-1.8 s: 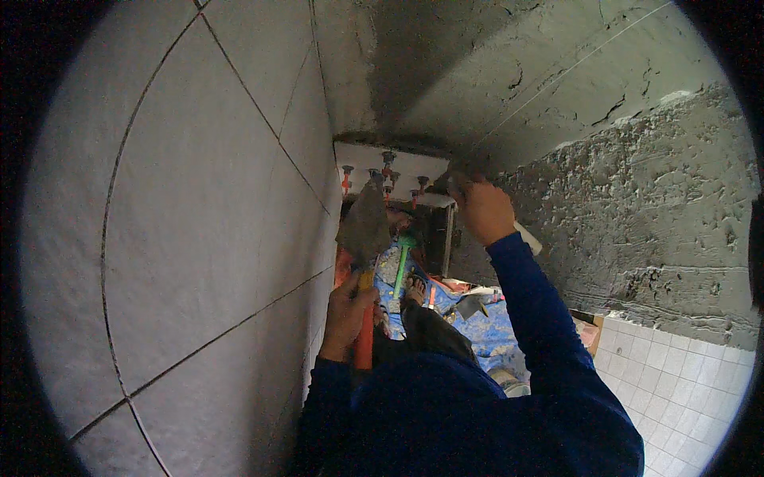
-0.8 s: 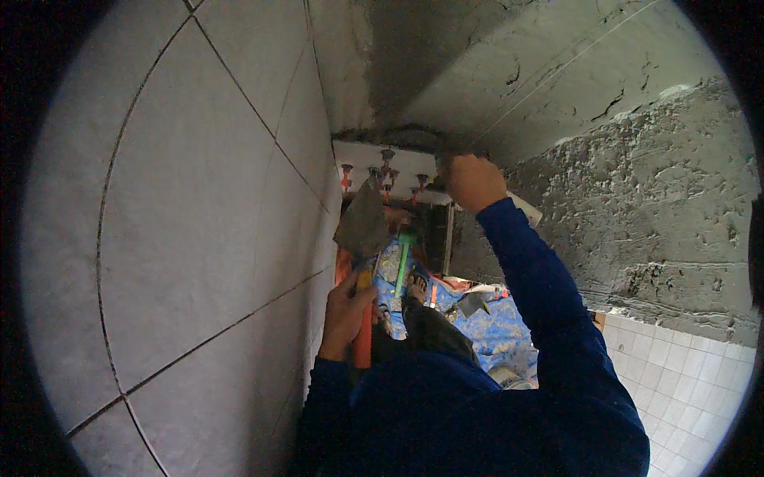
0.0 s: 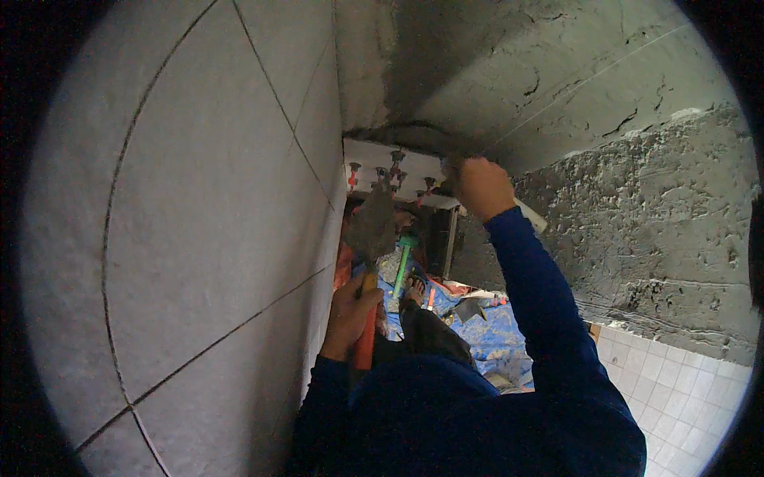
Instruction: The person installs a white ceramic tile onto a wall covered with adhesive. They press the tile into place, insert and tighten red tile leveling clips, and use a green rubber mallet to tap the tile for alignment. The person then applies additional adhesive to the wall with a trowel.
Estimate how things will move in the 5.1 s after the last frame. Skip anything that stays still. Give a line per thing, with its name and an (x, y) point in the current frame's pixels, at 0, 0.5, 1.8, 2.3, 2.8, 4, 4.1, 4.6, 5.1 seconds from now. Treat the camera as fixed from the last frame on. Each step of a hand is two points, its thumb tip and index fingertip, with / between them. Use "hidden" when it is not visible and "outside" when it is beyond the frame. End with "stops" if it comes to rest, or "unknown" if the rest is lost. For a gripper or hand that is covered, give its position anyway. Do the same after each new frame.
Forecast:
pointed trowel with orange handle: (371, 262) (367, 261) (372, 264) (382, 257) (371, 260) (388, 269) (398, 272) (378, 253) (369, 273)
plastering trowel with blue and wooden handle: (456, 168) (451, 167) (429, 160) (452, 212) (470, 245) (473, 248) (458, 256) (457, 269) (410, 175)
left hand: (380, 292)/(381, 286) (378, 292)/(379, 285) (382, 297)/(382, 288) (381, 287)/(386, 287) (370, 289)/(375, 291) (380, 290)/(384, 294) (381, 289)/(390, 295) (374, 288)/(381, 271) (377, 309)/(378, 298)
right hand: (458, 178)/(463, 174) (453, 179)/(459, 177) (432, 178)/(435, 174) (450, 232)/(456, 213) (463, 271)/(469, 246) (470, 269)/(473, 251) (460, 280)/(463, 262) (467, 290)/(470, 270) (413, 190)/(416, 175)

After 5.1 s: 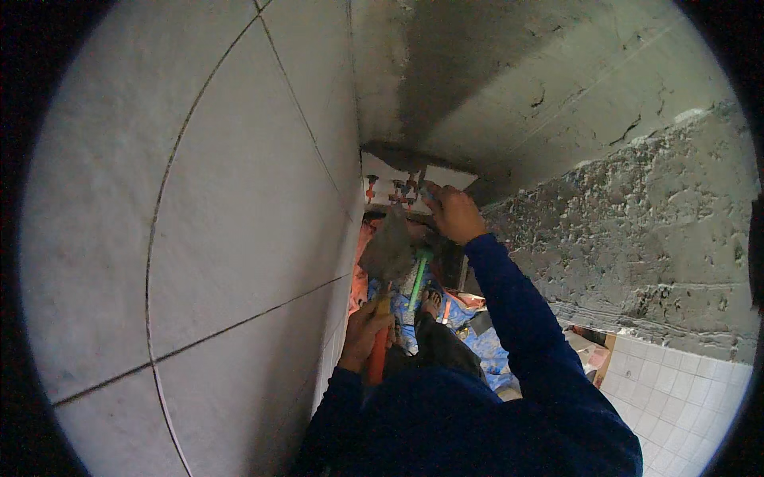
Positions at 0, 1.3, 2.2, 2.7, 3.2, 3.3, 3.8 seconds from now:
plastering trowel with blue and wooden handle: (425, 187) (424, 172) (490, 273) (474, 253) (398, 191) (407, 189) (476, 251)
left hand: (392, 317)/(393, 306) (393, 315)/(394, 299) (380, 297)/(390, 297) (379, 300)/(385, 305) (373, 300)/(380, 308) (372, 301)/(380, 309) (383, 297)/(391, 291)
right hand: (428, 201)/(431, 187) (427, 184)/(434, 181) (485, 291)/(488, 283) (478, 273)/(477, 262) (403, 223)/(409, 208) (413, 221)/(418, 205) (480, 274)/(483, 251)

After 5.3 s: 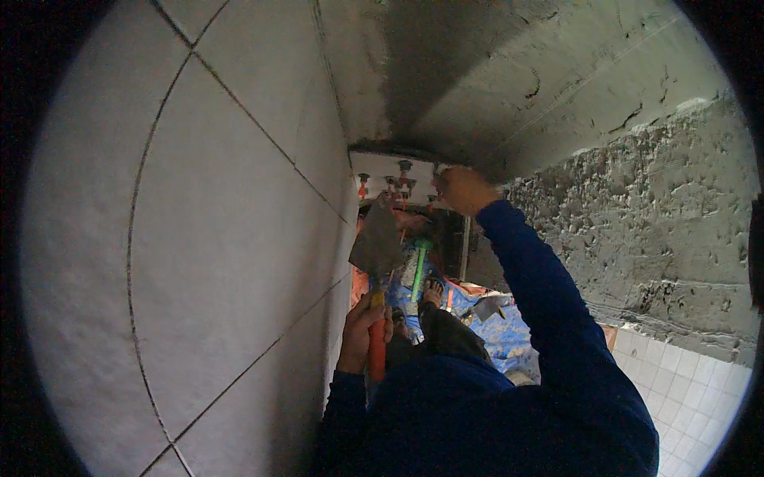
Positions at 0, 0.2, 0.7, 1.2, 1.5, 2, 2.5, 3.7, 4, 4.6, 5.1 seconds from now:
pointed trowel with orange handle: (377, 277) (377, 278) (389, 287) (381, 272) (383, 277) (378, 282) (374, 284) (381, 283) (367, 284) (383, 289) (395, 339)
plastering trowel with blue and wooden handle: (442, 174) (458, 185) (468, 264) (458, 266) (450, 187) (460, 175) (403, 186) (471, 266) (398, 203) (484, 224) (469, 290)
left hand: (381, 307)/(386, 296) (380, 306)/(385, 298) (381, 306)/(385, 305) (380, 296)/(384, 303) (382, 306)/(388, 305) (381, 304)/(388, 301) (375, 303)/(382, 302) (364, 302)/(379, 301) (356, 302)/(365, 306) (372, 299)/(382, 302) (391, 344)/(395, 346)
right hand: (441, 189)/(442, 183) (459, 195)/(462, 193) (480, 262)/(479, 278) (470, 287)/(471, 263) (449, 212)/(454, 195) (464, 186)/(469, 183) (409, 217)/(409, 183) (475, 288)/(479, 268) (407, 240)/(407, 201) (474, 259)/(484, 233) (465, 296)/(469, 285)

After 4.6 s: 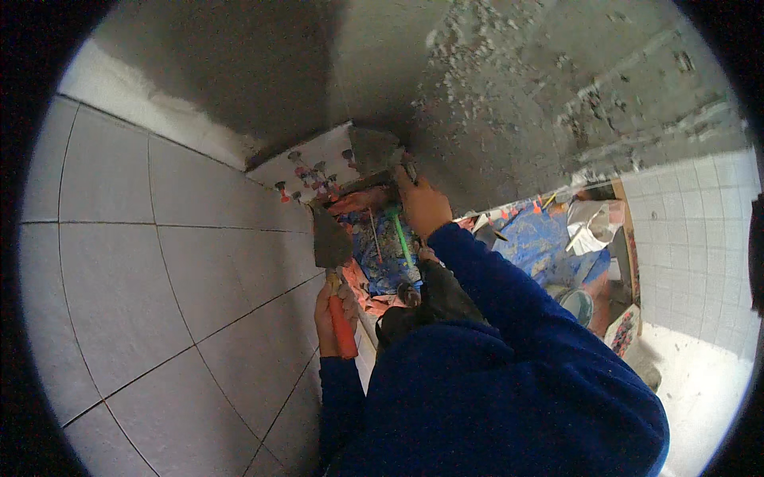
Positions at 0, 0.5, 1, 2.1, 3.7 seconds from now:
pointed trowel with orange handle: (332, 272) (380, 311) (377, 350) (390, 348) (406, 388)
plastering trowel with blue and wooden handle: (398, 163) (426, 231) (390, 164) (491, 322) (423, 224)
left hand: (327, 285)/(338, 284) (378, 318)/(386, 318) (379, 355)/(384, 353) (399, 361)/(397, 361) (419, 400)/(414, 393)
right hand: (407, 200)/(402, 171) (422, 240)/(425, 227) (389, 174)/(394, 168) (488, 342)/(497, 326) (432, 247)/(437, 233)

